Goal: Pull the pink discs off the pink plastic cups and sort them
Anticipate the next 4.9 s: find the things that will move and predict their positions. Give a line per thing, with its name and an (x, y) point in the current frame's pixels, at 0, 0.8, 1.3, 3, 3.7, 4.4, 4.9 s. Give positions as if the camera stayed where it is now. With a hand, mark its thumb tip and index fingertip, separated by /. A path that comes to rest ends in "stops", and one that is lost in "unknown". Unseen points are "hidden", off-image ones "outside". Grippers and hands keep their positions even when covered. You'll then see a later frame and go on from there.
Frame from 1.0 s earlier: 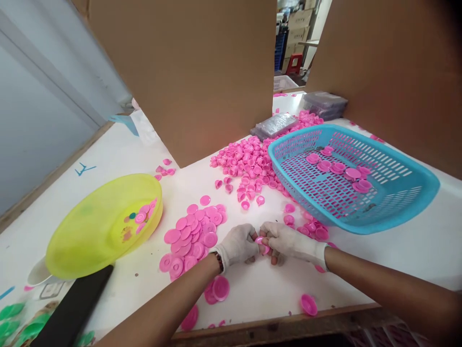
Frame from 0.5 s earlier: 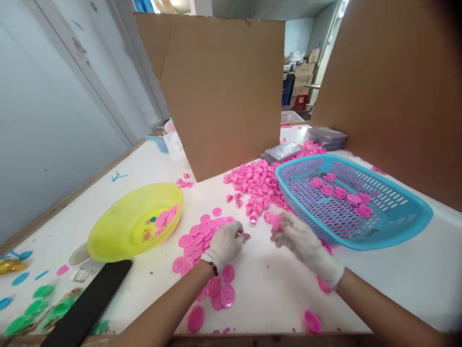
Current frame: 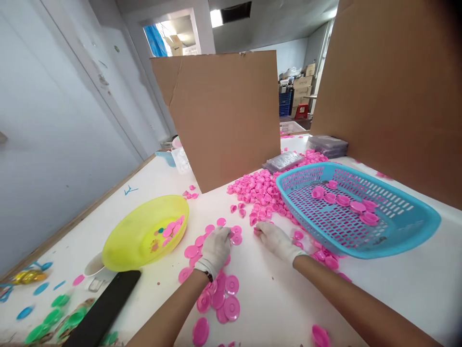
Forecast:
pink plastic cup: (260, 239) (267, 260) (267, 264) hidden hidden hidden hidden
pink disc: (236, 239) (262, 252) (263, 254) hidden hidden hidden hidden
pink plastic cup: hidden hidden hidden (265, 249) (265, 262) (265, 264) (301, 194)
pink disc: hidden hidden hidden (241, 251) (261, 254) (262, 255) hidden
left hand: (228, 238)/(232, 241) (266, 256)/(262, 253) (269, 257)/(261, 254) (238, 252)/(241, 247) (267, 256)/(260, 257) (264, 266)/(261, 258) (232, 233)/(232, 233)

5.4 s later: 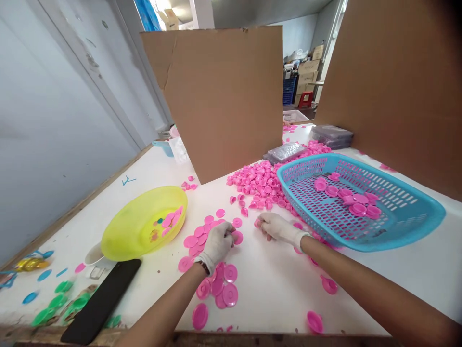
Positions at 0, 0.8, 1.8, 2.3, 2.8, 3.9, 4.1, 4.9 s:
pink plastic cup: (258, 224) (267, 242) (266, 246) (277, 206) hidden hidden hidden hidden
pink disc: (237, 237) (263, 234) (264, 239) (275, 202) hidden hidden hidden hidden
pink plastic cup with disc: hidden hidden hidden hidden hidden (261, 254) (262, 257) (270, 209)
left hand: (233, 237)/(236, 235) (265, 236)/(260, 233) (265, 244)/(262, 240) (247, 232)/(245, 231) (229, 239)/(231, 238) (256, 254)/(255, 251) (256, 254)/(255, 250) (236, 250)/(236, 249)
right hand: (254, 229)/(255, 231) (265, 236)/(266, 235) (264, 242)/(264, 243) (279, 210)/(275, 211) unknown

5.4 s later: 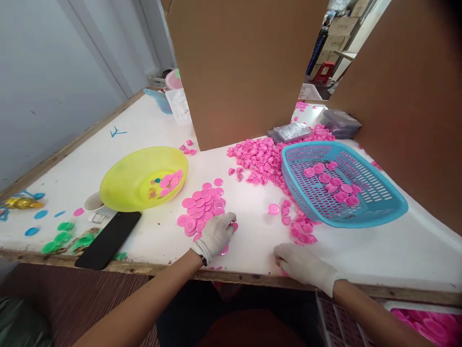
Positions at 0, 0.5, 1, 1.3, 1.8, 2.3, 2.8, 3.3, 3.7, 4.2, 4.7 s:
pink plastic cup with disc: (274, 209) (274, 209) (274, 209) (274, 209) (274, 209) (252, 219) hidden hidden hidden hidden hidden
pink plastic cup: (280, 264) (255, 248) (253, 247) (255, 251) (253, 247) (244, 230) (244, 230) hidden hidden hidden hidden
pink disc: (234, 226) (247, 239) (251, 239) (253, 242) (253, 241) (244, 229) (244, 229) hidden hidden hidden hidden
pink disc: hidden hidden hidden hidden hidden (222, 248) (230, 242) (233, 243) (231, 242) (243, 222) (244, 228)
pink plastic cup: hidden hidden hidden hidden hidden hidden hidden hidden (263, 218) (246, 229) (245, 235)
left hand: (232, 227)/(234, 227) (246, 238)/(245, 237) (255, 241)/(251, 244) (256, 247)/(251, 243) (250, 245)/(248, 238) (218, 252)/(221, 252) (226, 237)/(227, 243) (232, 242)/(232, 248) (230, 240)/(231, 244) (243, 223)/(244, 223) (244, 229)/(243, 229)
right hand: (281, 262)/(281, 269) (263, 236)/(264, 244) (252, 241)/(255, 242) (250, 245)/(253, 243) (258, 245)/(254, 237) (260, 225)/(256, 223) (263, 226)/(257, 215) (309, 202)/(306, 187) (267, 240)/(252, 227) (249, 226)/(248, 229) (244, 232)/(243, 229)

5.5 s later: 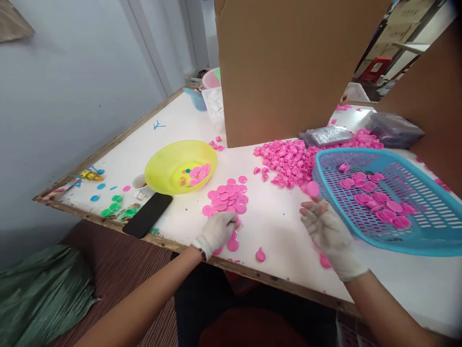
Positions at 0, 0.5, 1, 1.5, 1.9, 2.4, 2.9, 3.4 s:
pink plastic cup: (260, 255) (262, 249) (264, 252) (264, 251) (267, 239) hidden hidden hidden
pink disc: (236, 223) (241, 246) (262, 244) (262, 246) (266, 235) hidden hidden hidden
pink plastic cup: (313, 211) (313, 211) (313, 211) (313, 211) (313, 211) (311, 214) (268, 237) (269, 238)
pink disc: hidden hidden hidden hidden hidden (239, 230) (237, 237) (267, 230)
left hand: (239, 226)/(239, 231) (238, 243)/(239, 243) (261, 246)/(262, 246) (263, 254)/(260, 245) (255, 246)/(254, 239) (235, 235)/(236, 236) (237, 236)/(237, 233) (269, 231)/(268, 231)
right hand: (304, 212)/(304, 205) (268, 247)/(266, 245) (265, 248)/(266, 249) (264, 248)/(264, 248) (273, 237)/(275, 234) (308, 218)/(303, 216) (277, 239)/(273, 237) (271, 232)/(271, 232)

